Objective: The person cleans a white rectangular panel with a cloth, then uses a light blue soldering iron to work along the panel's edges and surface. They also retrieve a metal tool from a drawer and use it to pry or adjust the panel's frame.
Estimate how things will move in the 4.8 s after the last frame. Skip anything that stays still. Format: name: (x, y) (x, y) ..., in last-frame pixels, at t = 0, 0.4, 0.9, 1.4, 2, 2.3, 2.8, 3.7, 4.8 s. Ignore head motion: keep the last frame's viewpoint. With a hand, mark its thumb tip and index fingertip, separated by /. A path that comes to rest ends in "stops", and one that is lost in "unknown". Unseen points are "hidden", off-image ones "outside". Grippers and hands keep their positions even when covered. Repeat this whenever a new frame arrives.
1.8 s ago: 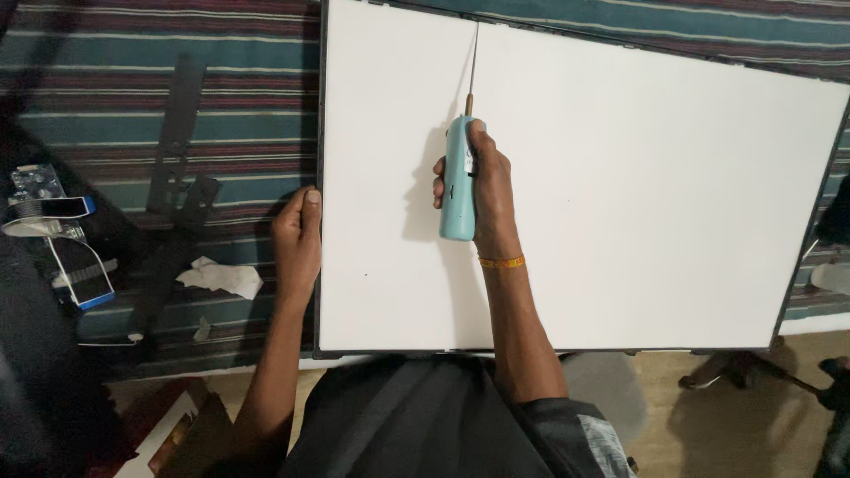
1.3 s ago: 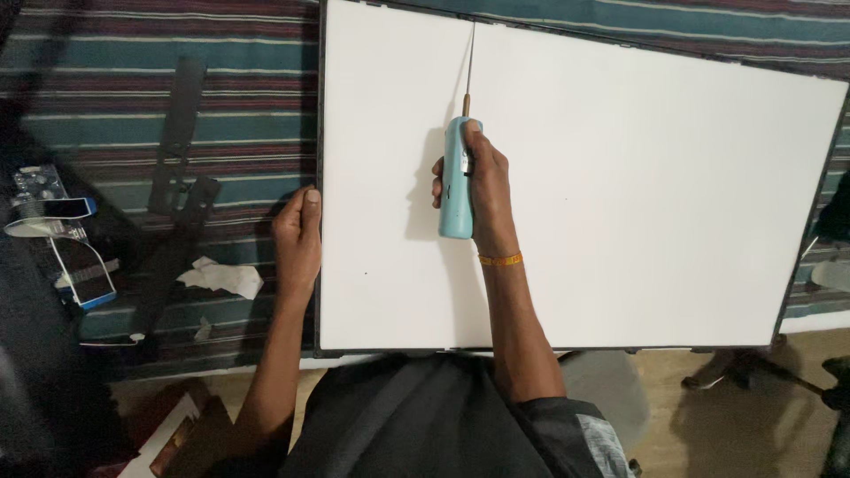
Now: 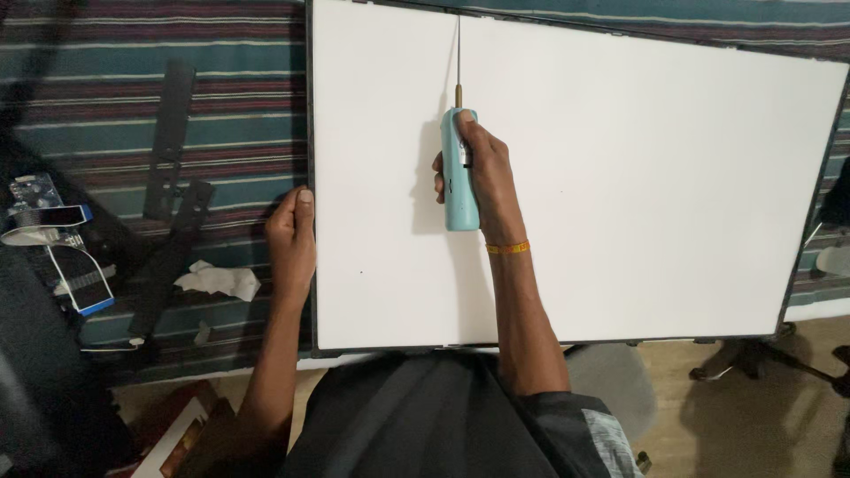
right hand: (468, 112)/(447, 142) (470, 113)/(452, 142) (461, 113)/(442, 144) (463, 116)/(440, 141) (447, 141)/(442, 113) (446, 171)/(462, 110) (437, 172)/(469, 107) (458, 120)/(432, 140) (464, 120)/(436, 137)

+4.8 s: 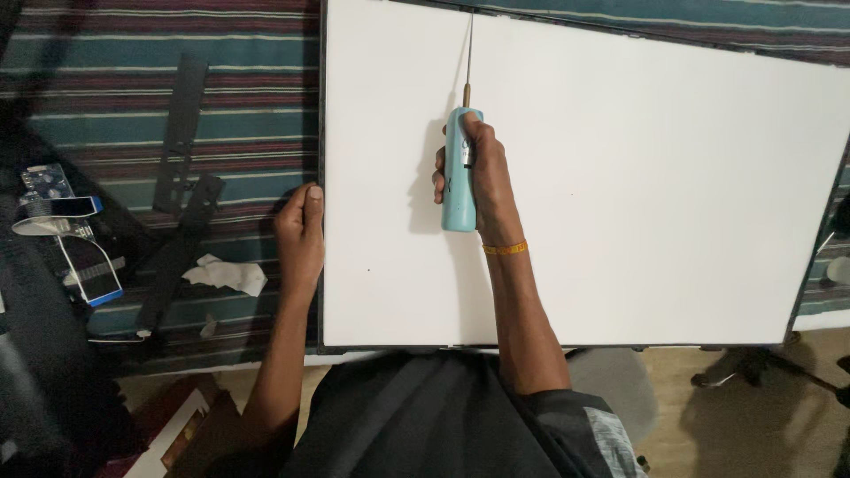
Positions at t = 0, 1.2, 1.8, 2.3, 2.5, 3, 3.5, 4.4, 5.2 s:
light blue soldering iron: (458, 155) (459, 156) (460, 154) (461, 155) (462, 156) (463, 155) (455, 178) (515, 242) (357, 251)
left hand: (317, 188)/(333, 189) (317, 189)/(335, 196) (314, 188)/(334, 196) (317, 187)/(337, 200) (317, 186)/(337, 197) (318, 187)/(335, 202) (322, 177)/(310, 158) outside (313, 243)/(304, 221)
right hand: (476, 118)/(447, 135) (471, 116)/(445, 136) (472, 114)/(450, 136) (471, 116)/(448, 137) (471, 115)/(451, 138) (470, 114)/(454, 140) (448, 147)/(443, 141) (519, 216)/(512, 202) (348, 253)/(362, 197)

